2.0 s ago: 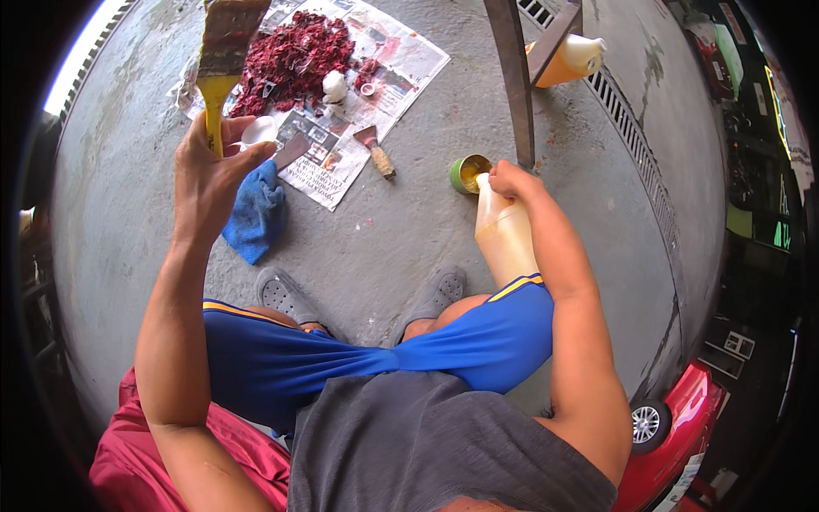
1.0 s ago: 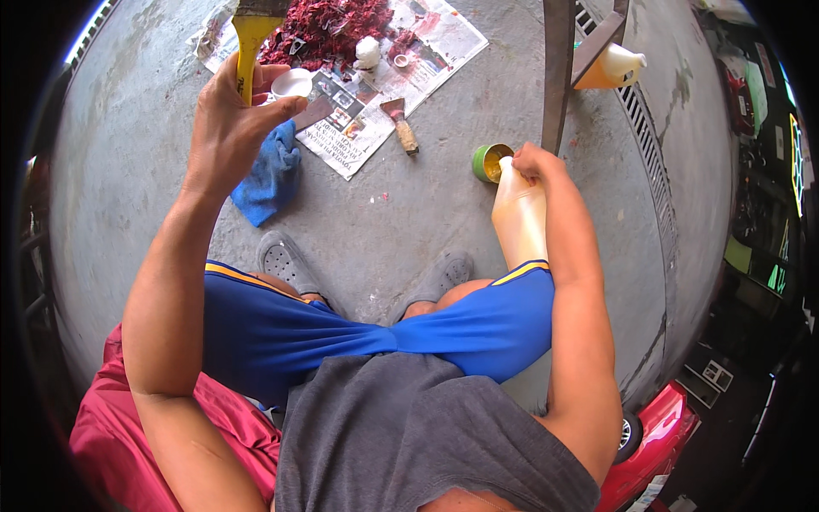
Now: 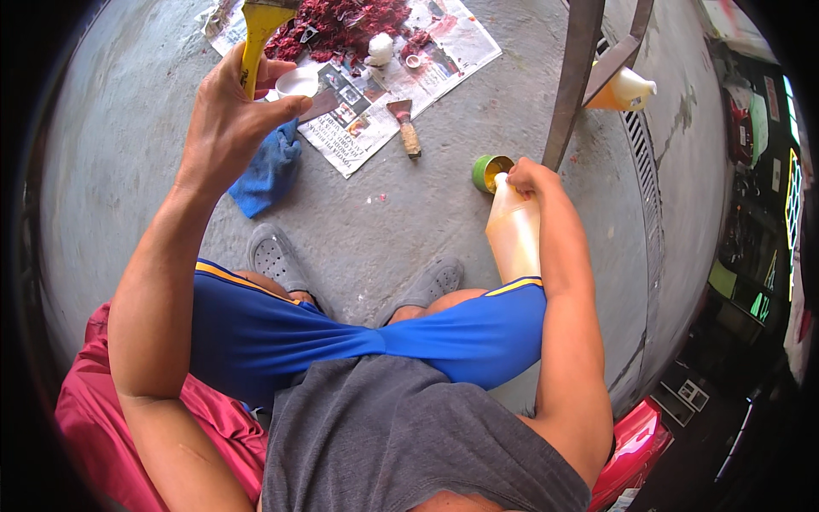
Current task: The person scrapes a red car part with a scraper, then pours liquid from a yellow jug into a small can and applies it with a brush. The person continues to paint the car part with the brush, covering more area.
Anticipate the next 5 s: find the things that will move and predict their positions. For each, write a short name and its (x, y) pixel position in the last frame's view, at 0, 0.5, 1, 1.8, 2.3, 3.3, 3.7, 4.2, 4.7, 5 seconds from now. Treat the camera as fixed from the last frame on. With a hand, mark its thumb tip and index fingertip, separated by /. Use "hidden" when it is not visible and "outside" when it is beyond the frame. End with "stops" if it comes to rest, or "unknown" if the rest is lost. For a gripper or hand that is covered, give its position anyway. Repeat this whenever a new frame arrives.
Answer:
plastic jug of yellow liquid: (514, 233) (532, 233) (533, 236) (535, 237) (539, 237) (536, 238) (538, 238) (536, 235) stops
white jug cap: (297, 84) (287, 113) (303, 115) (301, 121) (287, 133) (292, 133) (292, 133) (285, 128) (265, 126) (258, 125)
yellow-handled paintbrush: (262, 17) (240, 51) (256, 54) (253, 77) (237, 81) (246, 71) (243, 75) (229, 83) (203, 95) (196, 94)
left hand: (308, 98)/(285, 58) (304, 132)/(272, 88) (320, 134)/(283, 95) (315, 142)/(278, 106) (301, 153)/(265, 115) (312, 156)/(271, 110) (311, 156)/(270, 109) (305, 151)/(264, 111) (280, 150)/(235, 123) (271, 149)/(228, 125)

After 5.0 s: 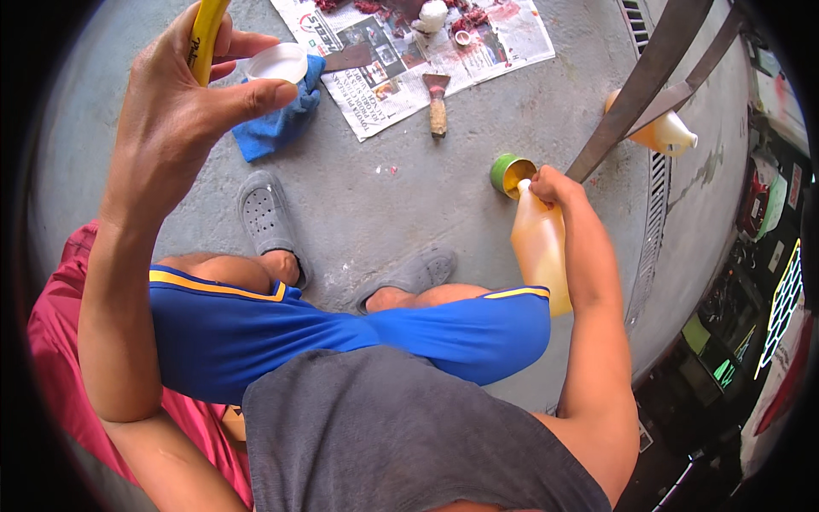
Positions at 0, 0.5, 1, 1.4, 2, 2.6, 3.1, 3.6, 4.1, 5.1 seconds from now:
plastic jug of yellow liquid: (540, 244) (536, 242) (535, 243) (528, 249) (521, 249) (514, 248) (509, 244) stops
white jug cap: (278, 65) (270, 73) (279, 70) (289, 68) (310, 76) (315, 73) (327, 69) (342, 66) (378, 64) (369, 64)
yellow-handled paintbrush: (211, 15) (208, 4) outside outside outside outside outside outside outside outside
left hand: (286, 98)/(242, 59) (283, 107)/(240, 55) (294, 103)/(252, 47) (302, 106)/(254, 50) (328, 115)/(281, 44) (327, 106)/(292, 32) (346, 104)/(306, 31) (357, 97)/(321, 27) (388, 90)/(364, 23) (378, 92)/(354, 23)
right hand: (533, 187)/(536, 195) (534, 184)/(534, 192) (534, 185)/(533, 190) (536, 193)/(533, 197) (535, 200)/(535, 196) (528, 200)/(527, 195) (528, 196)/(531, 188) (529, 203)/(531, 194) (530, 206)/(532, 213) (524, 201)/(528, 211)

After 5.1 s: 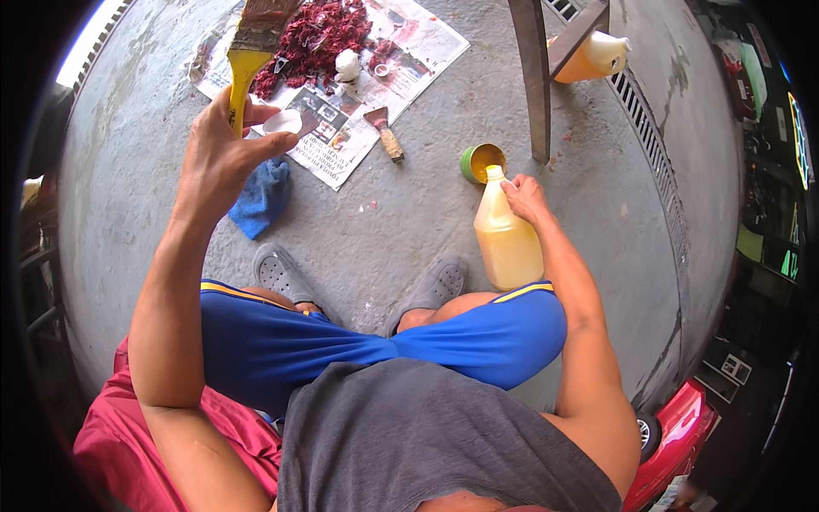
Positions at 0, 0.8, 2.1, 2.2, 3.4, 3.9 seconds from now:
yellow-handled paintbrush: (248, 60) (256, 58) (263, 59) (263, 59) (468, 151) (480, 167)
left hand: (292, 138)/(263, 101) (299, 136)/(269, 100) (302, 136)/(272, 93) (302, 135)/(273, 93) (433, 160)/(437, 151) (444, 174)/(452, 170)
right hand: (502, 183)/(512, 192) (504, 185)/(511, 191) (509, 188)/(515, 192) (509, 188)/(515, 192) (506, 195)/(509, 195) (513, 199)/(516, 199)

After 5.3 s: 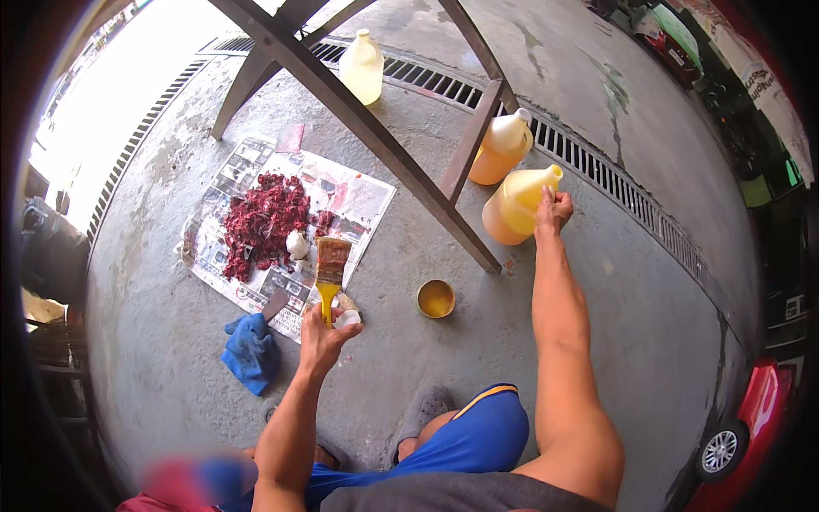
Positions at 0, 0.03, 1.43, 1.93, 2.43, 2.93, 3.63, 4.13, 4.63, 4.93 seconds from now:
plastic jug of yellow liquid: (517, 207) (514, 205) (499, 210) stops
white jug cap: (347, 320) (348, 322) (443, 315) (543, 187) (526, 186) stops
yellow-handled paintbrush: (329, 284) (328, 287) (425, 284) (374, 288) (346, 290) (343, 293) (421, 298) (526, 312) (556, 316) (553, 312)
left hand: (358, 326)/(337, 315) (358, 328)/(336, 318) (445, 329)/(441, 304) (411, 326)/(391, 302) (383, 322)/(364, 301) (379, 323)/(364, 310) (421, 318)/(432, 316) (411, 324)/(409, 334) (425, 308)/(419, 310) (428, 314)/(422, 321)
right hand: (545, 185)/(549, 195) (542, 183)/(546, 193) (462, 306)/(443, 302) (536, 195)/(545, 181) (523, 192)/(521, 178) (524, 169)/(538, 179) (429, 341)/(421, 335) (511, 351)/(508, 342) (542, 361)/(540, 349) (534, 353)/(533, 342)

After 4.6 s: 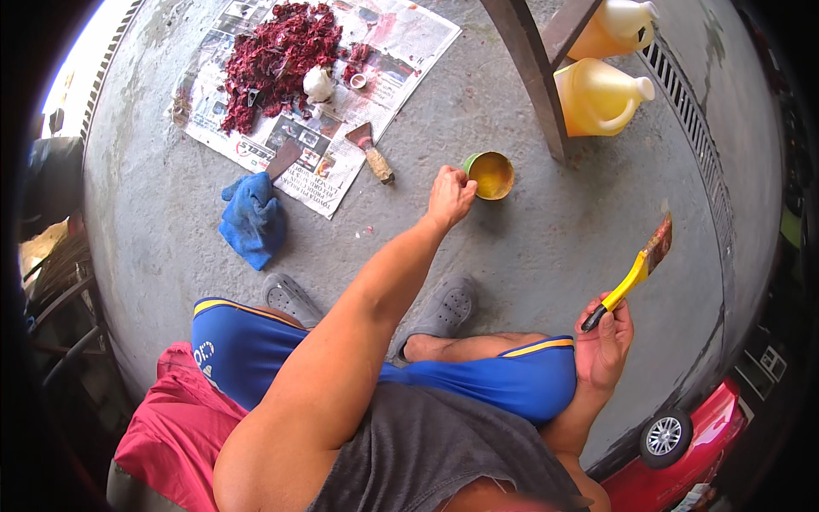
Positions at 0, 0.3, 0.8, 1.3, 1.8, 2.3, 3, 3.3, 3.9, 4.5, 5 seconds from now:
yellow-handled paintbrush: (640, 268) (637, 259) (604, 224) (483, 376) hidden hidden hidden hidden hidden hidden hidden
small green tin can: (489, 175) (487, 180) (453, 180) hidden hidden hidden hidden hidden hidden hidden hidden
left hand: (472, 181)/(463, 180) (475, 190)/(465, 195) (454, 185)/(437, 192) (71, 370)/(82, 375) unknown
right hand: (608, 315)/(607, 295) (601, 300)/(602, 281) (566, 269)/(572, 249) (455, 476)/(478, 443) unknown

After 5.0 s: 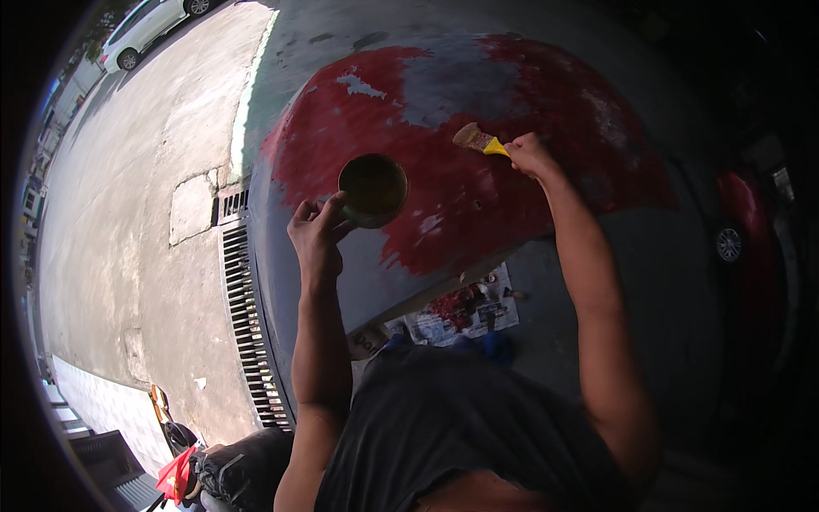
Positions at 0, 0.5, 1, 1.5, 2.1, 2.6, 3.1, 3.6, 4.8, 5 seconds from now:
yellow-handled paintbrush: (491, 145) (495, 145) (530, 169) (535, 190) (552, 183) (558, 114) (573, 120) (584, 137) (554, 183) (598, 171)
small green tin can: (371, 191) (389, 183) (460, 174) (480, 183) (408, 173) (361, 199) (358, 207) (377, 212) (422, 208) (461, 196)
left hand: (339, 194)/(331, 209) (358, 183)/(347, 197) (438, 166)/(422, 176) (463, 173)/(446, 181) (376, 174)/(367, 188) (324, 209)/(320, 222) (322, 219)/(318, 233) (338, 221)/(335, 235) (388, 211)/(382, 225) (430, 191)/(419, 203)
right hand: (504, 146)/(508, 158) (509, 145)/(508, 147) (555, 183)/(556, 175) (556, 204)/(550, 201) (566, 185)/(566, 184) (576, 119)/(571, 119) (591, 120)/(587, 122) (599, 131)/(597, 132) (567, 194)/(569, 191) (611, 184)/(612, 180)

